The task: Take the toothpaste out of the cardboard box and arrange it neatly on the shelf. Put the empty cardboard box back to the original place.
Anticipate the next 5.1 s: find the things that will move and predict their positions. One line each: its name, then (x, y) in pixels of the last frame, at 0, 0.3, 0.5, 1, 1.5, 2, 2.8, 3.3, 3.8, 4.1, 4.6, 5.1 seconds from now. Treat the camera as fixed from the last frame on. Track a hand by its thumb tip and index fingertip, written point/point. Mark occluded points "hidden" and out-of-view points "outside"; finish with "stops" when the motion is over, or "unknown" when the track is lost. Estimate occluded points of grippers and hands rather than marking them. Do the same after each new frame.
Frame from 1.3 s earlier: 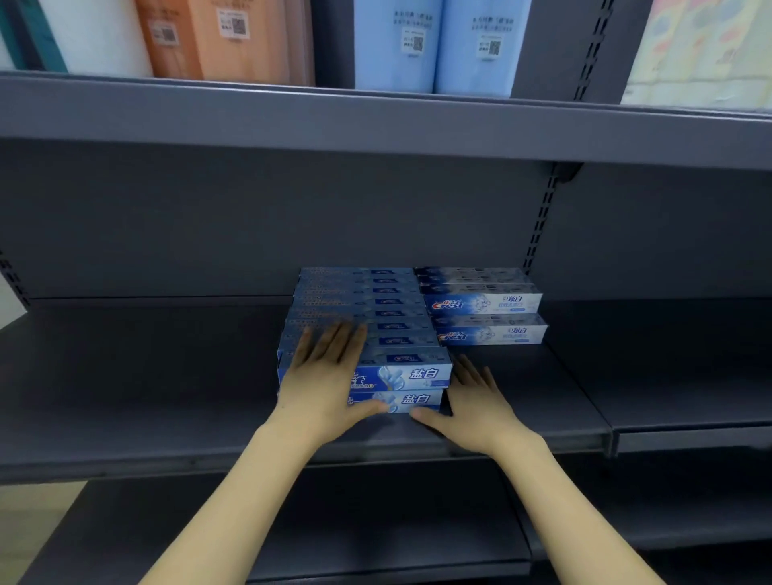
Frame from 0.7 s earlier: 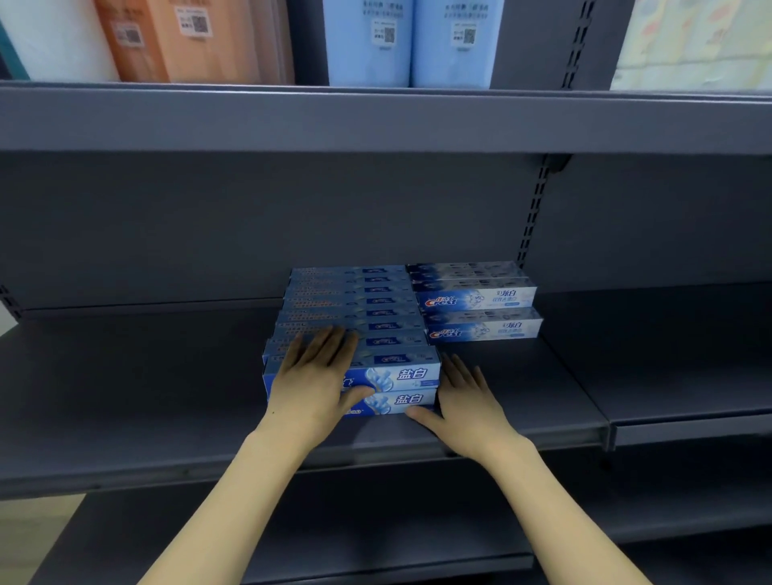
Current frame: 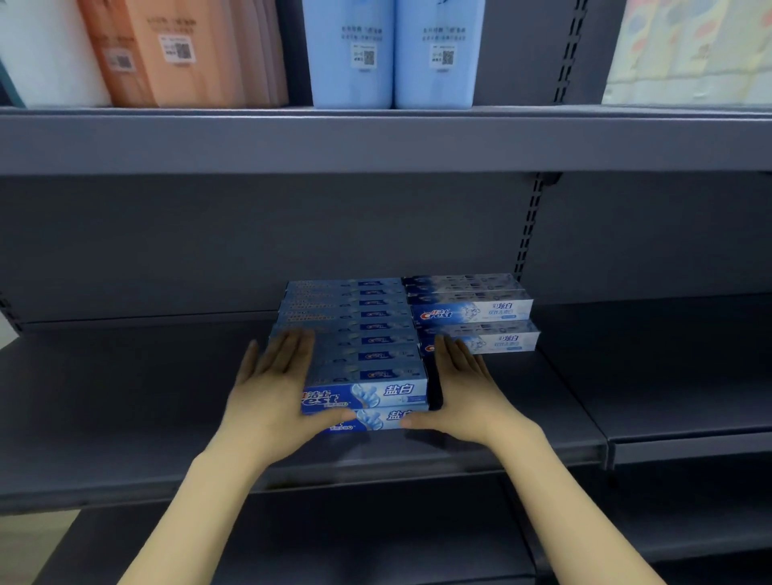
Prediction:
left hand: (354, 416)/(305, 320) (320, 417)/(258, 332) (312, 405)/(264, 330) (305, 404)/(270, 334) (312, 403)/(289, 334) (315, 404)/(293, 337) (341, 461)/(279, 352) outside outside outside outside outside
right hand: (397, 414)/(436, 326) (388, 412)/(426, 315) (378, 407)/(409, 318) (380, 403)/(408, 320) (370, 403)/(405, 314) (374, 404)/(406, 319) (371, 480)/(418, 354) outside/(494, 560) outside outside outside outside

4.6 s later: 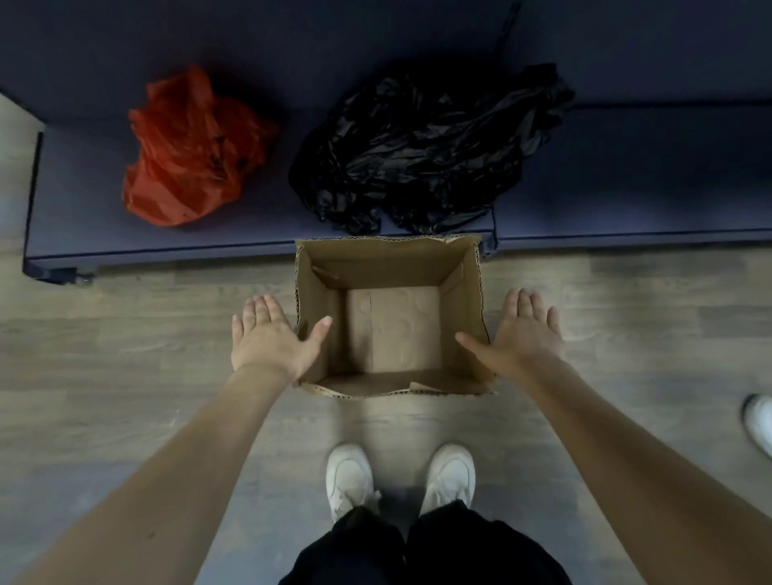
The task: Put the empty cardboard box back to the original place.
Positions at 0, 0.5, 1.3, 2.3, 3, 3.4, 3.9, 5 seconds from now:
small open brown cardboard box: (392, 317) (383, 321) (126, 494) hidden hidden hidden hidden hidden
left hand: (325, 318)/(264, 291) (310, 335)/(286, 304) outside unknown
right hand: (458, 332)/(518, 284) (452, 331)/(474, 297) (283, 440)/(327, 319) unknown

